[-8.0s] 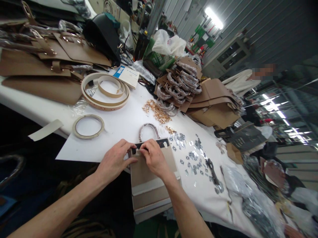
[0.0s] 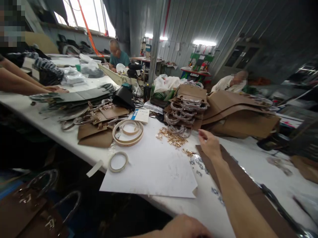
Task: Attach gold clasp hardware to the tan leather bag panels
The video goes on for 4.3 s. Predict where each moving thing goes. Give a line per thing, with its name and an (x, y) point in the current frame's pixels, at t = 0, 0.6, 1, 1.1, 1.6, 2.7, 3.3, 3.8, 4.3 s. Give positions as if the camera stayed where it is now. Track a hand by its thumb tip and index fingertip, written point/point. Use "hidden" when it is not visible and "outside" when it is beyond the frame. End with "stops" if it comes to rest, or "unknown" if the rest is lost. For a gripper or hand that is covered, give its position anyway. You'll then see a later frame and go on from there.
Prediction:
small roll of tape: (118, 162) (119, 161) (117, 161) (118, 159) hidden hidden hidden (141, 184) (141, 184)
small gold clasp: hidden hidden hidden hidden hidden hidden hidden (201, 165) (204, 191)
left hand: outside (124, 167)/(126, 158) (124, 167)/(133, 159) (129, 163)/(133, 162) (130, 159)/(131, 159) unknown
right hand: (198, 137)/(197, 131) (128, 164)/(128, 161) (133, 162)/(132, 161) (133, 162)/(133, 161) (131, 162)/(132, 158) (196, 181)/(192, 176) unknown

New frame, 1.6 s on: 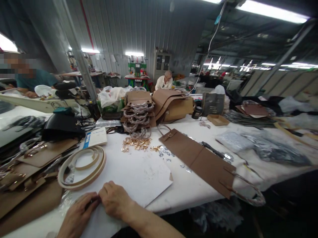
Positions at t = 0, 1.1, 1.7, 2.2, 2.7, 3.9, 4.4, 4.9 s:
small gold clasp: hidden hidden hidden (157, 159) (165, 179) (163, 192) (161, 195) (165, 200)
right hand: (101, 200)/(100, 195) (164, 173)/(161, 170) unknown

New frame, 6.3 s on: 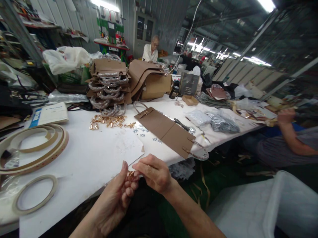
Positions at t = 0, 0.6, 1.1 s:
left hand: (127, 163)/(135, 178) (137, 181)/(132, 167) (131, 185)/(128, 172)
right hand: (140, 173)/(132, 168) (136, 172)/(131, 174) (141, 178)/(138, 173)

